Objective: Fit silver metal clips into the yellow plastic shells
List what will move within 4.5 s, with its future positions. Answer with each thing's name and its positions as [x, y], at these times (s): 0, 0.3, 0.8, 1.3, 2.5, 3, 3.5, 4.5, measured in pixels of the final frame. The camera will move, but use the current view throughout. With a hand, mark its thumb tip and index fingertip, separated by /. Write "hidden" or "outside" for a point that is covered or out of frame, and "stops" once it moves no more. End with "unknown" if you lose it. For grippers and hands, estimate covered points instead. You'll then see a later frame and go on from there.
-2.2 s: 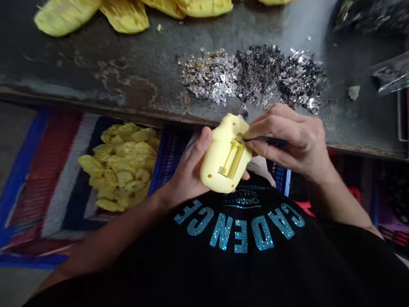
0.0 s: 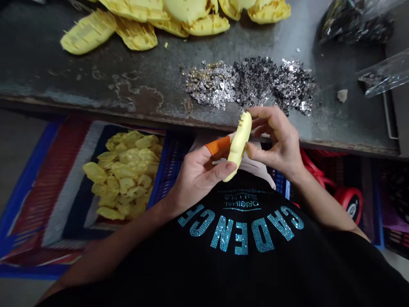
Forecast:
yellow plastic shell: [238, 145] [232, 142] [179, 134] [185, 130] [216, 151] [223, 155] [223, 154] [236, 146]
silver metal clip: hidden hidden hidden [237, 131] [224, 132] [229, 141] [232, 140] hidden
left hand: [233, 162]/[238, 140] [223, 156]/[229, 144] [169, 135]/[184, 114] [164, 124]/[198, 123] [200, 125]/[231, 137] [215, 136]/[234, 141] [213, 133]/[236, 139] [235, 179]/[223, 143]
right hand: [241, 145]/[244, 120] [233, 144]/[238, 115] [227, 110]/[226, 113] [237, 131]/[237, 133] [227, 133]/[219, 133] [227, 142]/[235, 133] [237, 140]/[238, 143] [234, 156]/[242, 119]

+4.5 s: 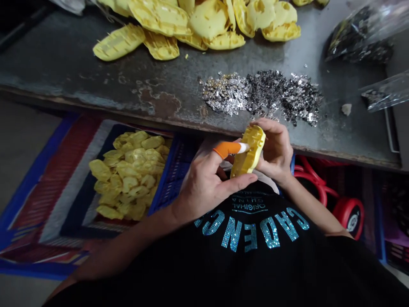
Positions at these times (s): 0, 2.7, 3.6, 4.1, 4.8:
yellow plastic shell: [119, 43] [233, 159] [217, 173] [207, 182] [241, 147]
left hand: [247, 183]/[237, 149] [222, 150]/[227, 149] unknown
right hand: [247, 161]/[256, 127] [271, 126]/[269, 126] [281, 127]/[275, 125] [270, 116]/[270, 119] [291, 136]/[288, 134]

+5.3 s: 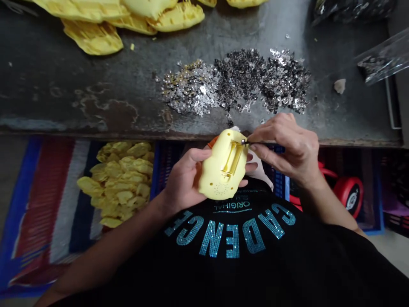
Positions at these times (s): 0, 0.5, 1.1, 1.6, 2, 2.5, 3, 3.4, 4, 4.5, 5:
yellow plastic shell: [223, 165] [221, 173] [228, 171] [229, 172] [227, 173] [229, 177] [235, 175] [235, 174] [235, 171] [235, 174] [236, 184]
silver metal clip: [243, 142] [236, 144] [245, 144] [248, 148] [246, 150] [246, 154] [254, 153] [254, 152] [253, 150] hidden hidden
left hand: [214, 149]/[241, 141] [206, 152]/[240, 146] [213, 149]/[242, 145] [217, 148]/[245, 144] [211, 152]/[242, 139] [219, 161]/[239, 141] [223, 165]/[239, 135] [225, 164]/[237, 131] [225, 158]/[243, 134] [225, 159]/[247, 143] [230, 170]/[249, 143]
right hand: [251, 147]/[249, 145] [241, 151]/[238, 147] [252, 154]/[248, 150] [257, 156]/[252, 150] [257, 157]/[245, 153] [254, 154]/[253, 158] [261, 154]/[264, 162] [257, 153]/[262, 161] [261, 158]/[254, 154] [259, 153]/[254, 146] [251, 172]/[245, 147]

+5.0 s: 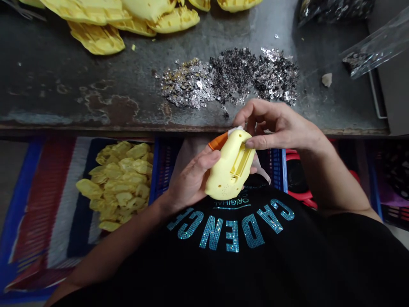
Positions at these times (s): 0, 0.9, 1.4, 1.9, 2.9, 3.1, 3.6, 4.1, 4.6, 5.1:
yellow plastic shell: [231, 165] [228, 162] [228, 163] [227, 162] [227, 160] [232, 159] [229, 154] [172, 140] [208, 134] [218, 150]
silver metal clip: hidden hidden hidden hidden hidden hidden hidden [211, 151] [216, 152] [217, 165]
silver metal clip: hidden hidden hidden hidden hidden hidden hidden hidden [254, 118] [233, 136]
left hand: [223, 150]/[243, 130] [221, 149]/[232, 124] [222, 150]/[232, 119] [218, 149]/[231, 123] [216, 146]/[233, 130] [231, 164]/[237, 135] [218, 149]/[232, 136] [199, 173]/[191, 123] [189, 122]/[220, 119] [211, 125]/[237, 135]
right hand: [243, 150]/[238, 131] [239, 140]/[241, 142] [245, 141]/[242, 140] [241, 142]/[243, 140] [240, 143]/[236, 133] [244, 142]/[241, 134] [244, 142]/[247, 130] [233, 139]/[233, 135] [254, 118]/[253, 121] [235, 140]/[235, 142]

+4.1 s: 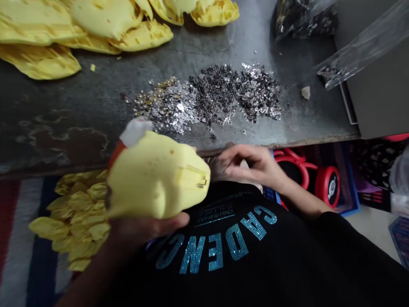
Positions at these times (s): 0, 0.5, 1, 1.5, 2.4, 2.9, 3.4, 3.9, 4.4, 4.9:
yellow plastic shell: [157, 179] [197, 165] [210, 180] [212, 188] [222, 185] [232, 167] [202, 188] [149, 181] [153, 183] [169, 186]
silver metal clip: [202, 182] [209, 184] [211, 198] [213, 201] hidden hidden hidden [163, 198] [167, 199] [179, 202]
silver metal clip: hidden [244, 137] [225, 166] [221, 175] hidden hidden hidden hidden hidden hidden
silver metal clip: hidden hidden hidden hidden hidden hidden hidden hidden [206, 147] [208, 157]
left hand: [192, 211]/[177, 153] [175, 162]/[208, 143] [201, 162]/[228, 157] [202, 161]/[233, 163] [220, 184]/[219, 151] [230, 199]/[232, 170] [190, 191]/[200, 158] [113, 178]/[158, 155] [122, 182]/[165, 159] [146, 177]/[182, 159]
right hand: [225, 166]/[223, 159] [244, 138]/[242, 140] [228, 171]/[228, 171] [226, 187]/[222, 182] [227, 183]/[217, 152] [233, 169]/[233, 142] [206, 182]/[198, 156] [194, 132]/[196, 134] [207, 146]/[207, 145] [208, 157]/[210, 157]

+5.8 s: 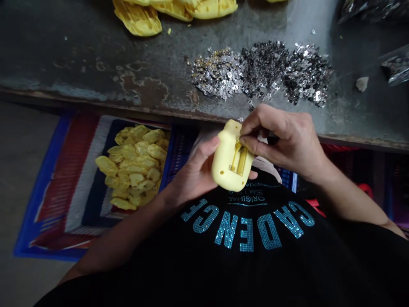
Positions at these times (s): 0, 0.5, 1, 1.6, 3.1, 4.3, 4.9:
yellow plastic shell: [233, 157] [236, 158] [231, 152] [235, 156] [201, 117] [225, 168] [231, 171]
left hand: [224, 132]/[245, 136] [229, 136]/[245, 137] [223, 131]/[246, 132] [227, 137]/[246, 135] [194, 143]/[192, 126] [244, 169]/[247, 161] [238, 167]/[243, 167]
right hand: [243, 137]/[243, 142] [247, 139]/[248, 148] [247, 142]/[241, 142] [249, 145]/[242, 136] [210, 121]/[194, 73] [238, 165]/[226, 172] [266, 111]/[257, 114]

